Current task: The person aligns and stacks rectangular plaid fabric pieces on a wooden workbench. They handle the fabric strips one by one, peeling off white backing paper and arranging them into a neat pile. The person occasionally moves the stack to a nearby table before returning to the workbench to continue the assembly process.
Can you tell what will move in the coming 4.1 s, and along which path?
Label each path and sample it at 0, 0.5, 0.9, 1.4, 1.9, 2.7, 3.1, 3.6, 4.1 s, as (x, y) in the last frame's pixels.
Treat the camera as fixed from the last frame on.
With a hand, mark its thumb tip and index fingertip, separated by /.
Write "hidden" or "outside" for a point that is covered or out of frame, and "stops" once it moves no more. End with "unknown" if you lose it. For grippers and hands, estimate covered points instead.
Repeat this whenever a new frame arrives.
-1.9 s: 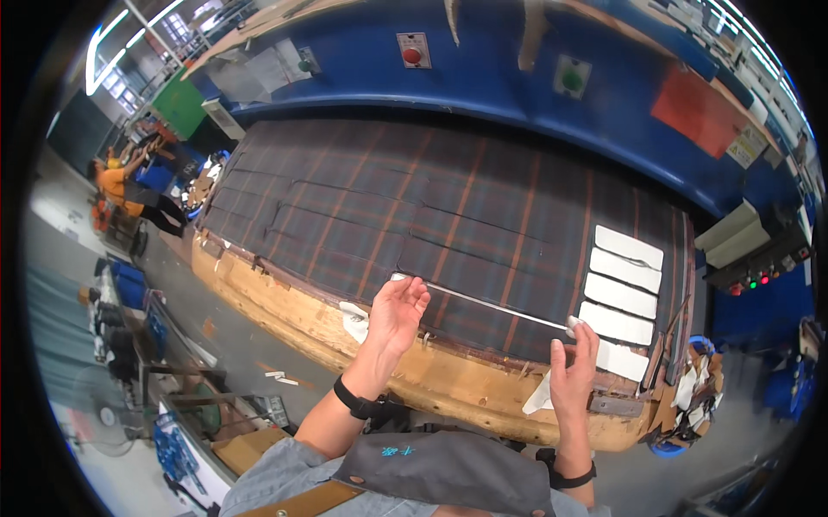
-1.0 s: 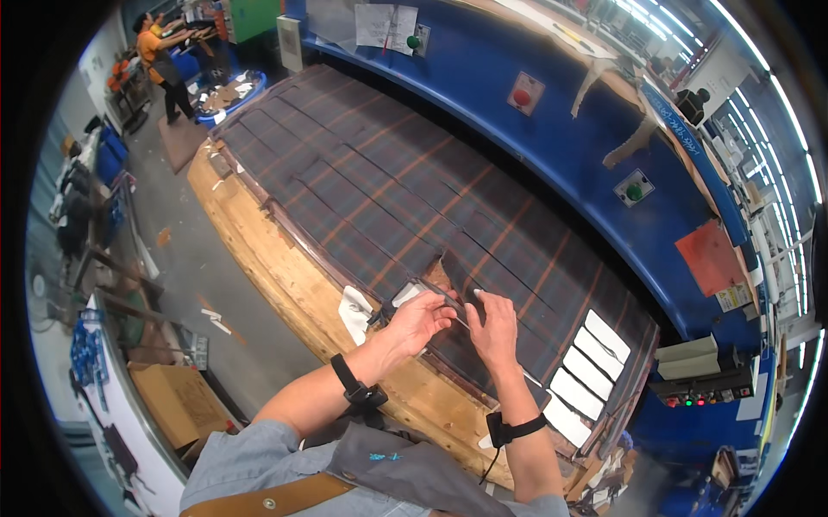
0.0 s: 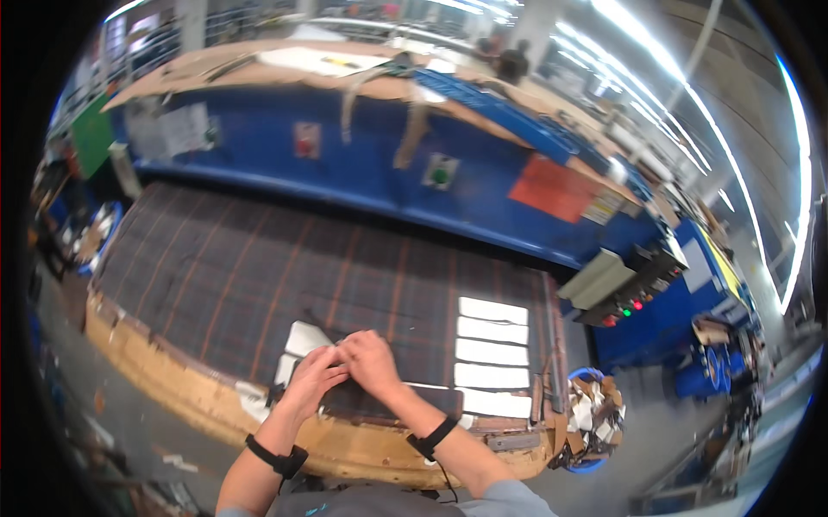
plaid fabric strip: (399, 362) (370, 350) (366, 369) (371, 393) stops
left hand: (330, 348)/(338, 350) (325, 338)/(328, 352) (298, 358)/(309, 364) (296, 379)/(284, 356) (291, 382)/(285, 359) (306, 365)/(299, 342) (350, 337)/(353, 339) (354, 337)/(355, 335) (357, 335)/(356, 334)
right hand: (345, 350)/(345, 348) (381, 371)/(359, 377) (426, 386)/(415, 390) (448, 415)/(454, 408) (456, 420)/(470, 408) (467, 402)/(476, 393) (440, 360)/(446, 349) (388, 339)/(398, 323) (389, 337)/(394, 322)

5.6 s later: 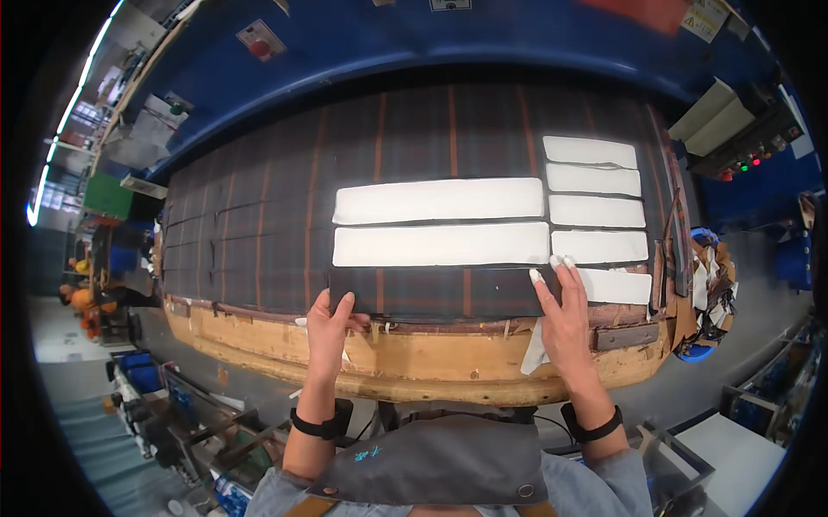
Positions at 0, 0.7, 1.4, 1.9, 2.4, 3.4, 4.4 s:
plaid fabric strip: (442, 292) (461, 290) (459, 296) (459, 296) (459, 296) (459, 296) hidden
plaid fabric strip: (437, 162) (437, 162) (437, 162) (430, 157) (429, 152) (430, 145) (446, 294)
left hand: (351, 291)/(354, 289) (354, 307)/(335, 282) (432, 187)/(439, 187) (449, 183)/(450, 176) (451, 184)/(457, 181) (419, 166)/(437, 166) (348, 304)/(349, 301)
right hand: (555, 304)/(540, 278) (568, 317)/(577, 290) (549, 207)/(546, 185) (479, 175)/(481, 146) (479, 152)/(483, 145) (490, 147)/(487, 135) (563, 309)/(559, 279)

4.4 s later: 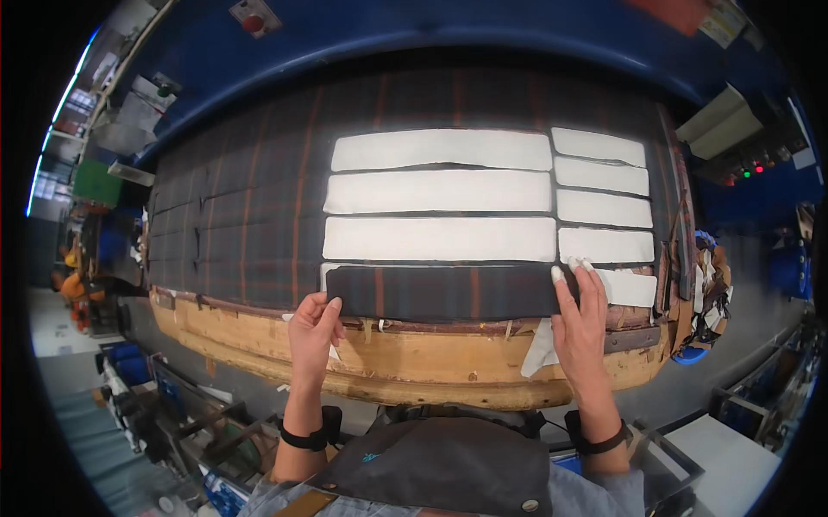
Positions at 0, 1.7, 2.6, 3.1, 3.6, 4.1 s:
left hand: (337, 301)/(338, 298) (288, 313)/(280, 296) (264, 294)/(264, 297) (265, 291)/(281, 285) (254, 287)/(280, 290) (267, 274)/(288, 273)
right hand: (565, 311)/(562, 280) (588, 303)/(597, 284) (298, 304)/(290, 271) (293, 281)/(285, 263) (286, 264)/(289, 253) (287, 268)/(291, 251)

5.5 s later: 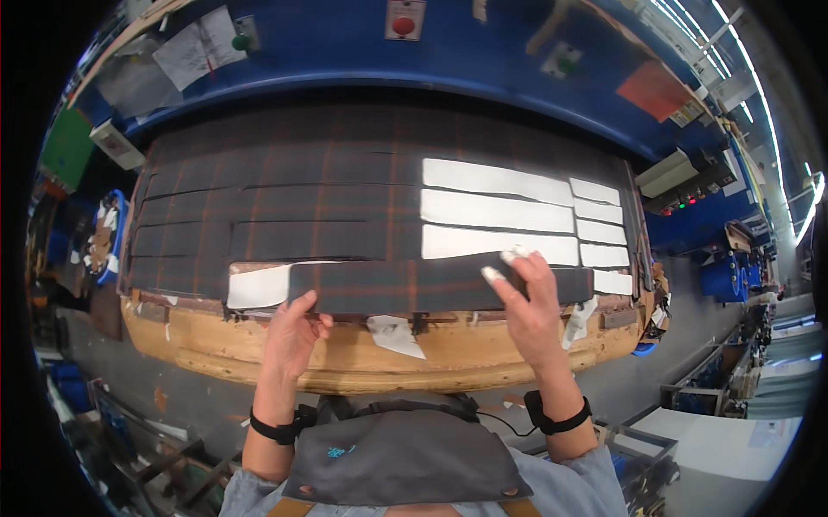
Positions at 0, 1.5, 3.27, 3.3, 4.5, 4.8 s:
plaid fabric strip: (408, 284) (512, 287) (443, 290) (439, 290) (401, 291) (401, 291)
left hand: (314, 292)/(321, 293) (432, 290)/(420, 291) (348, 290)/(339, 279) (348, 290)/(338, 281) (312, 267)/(312, 263) (313, 263)/(317, 260)
right hand: (510, 292)/(493, 275) (585, 302)/(585, 277) (529, 278)/(526, 276) (525, 281)/(525, 280) (372, 260)/(375, 233) (373, 260)/(370, 234)

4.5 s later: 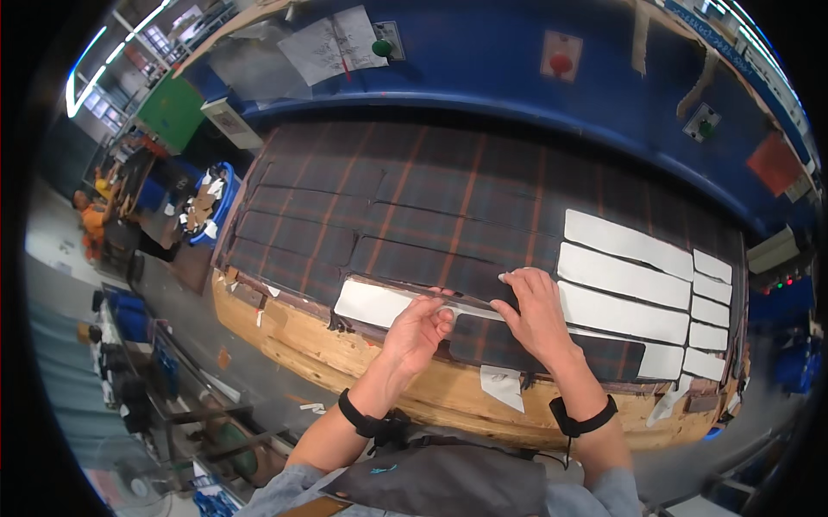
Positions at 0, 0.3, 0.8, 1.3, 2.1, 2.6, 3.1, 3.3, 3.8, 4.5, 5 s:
plaid fabric strip: (442, 270) (444, 270) (442, 270) (495, 301) (542, 350) (546, 351) (554, 349) stops
left hand: (436, 299)/(437, 294) (438, 295)/(442, 293) (442, 303)/(461, 306) (414, 274)/(423, 272) (454, 332)/(454, 332) (445, 342)/(454, 334) (463, 360)/(468, 342) (466, 362)/(470, 343) (465, 355)/(473, 346) (459, 343)/(469, 351) (467, 353)/(471, 348)
right hand: (499, 305)/(508, 279) (499, 305)/(502, 279) (517, 291)/(510, 270) (589, 338)/(587, 323) (625, 381)/(623, 354) (527, 374)/(532, 352) (473, 354)/(486, 345) (475, 352)/(486, 347) (499, 346)/(495, 350) stops

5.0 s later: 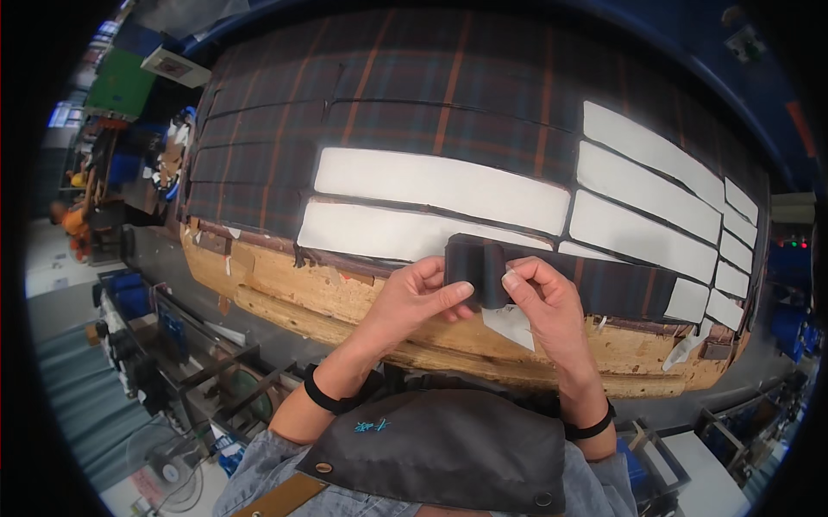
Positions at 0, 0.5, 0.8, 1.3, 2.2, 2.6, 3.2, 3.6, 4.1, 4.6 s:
left hand: (464, 284)/(470, 274) (477, 298)/(481, 272) (473, 291)/(483, 278) (468, 286)/(480, 280) (462, 274)/(478, 275) (455, 263)/(477, 274) (465, 276)/(478, 276) (463, 267)/(478, 277) (475, 297)/(484, 272) (476, 320)/(486, 276)

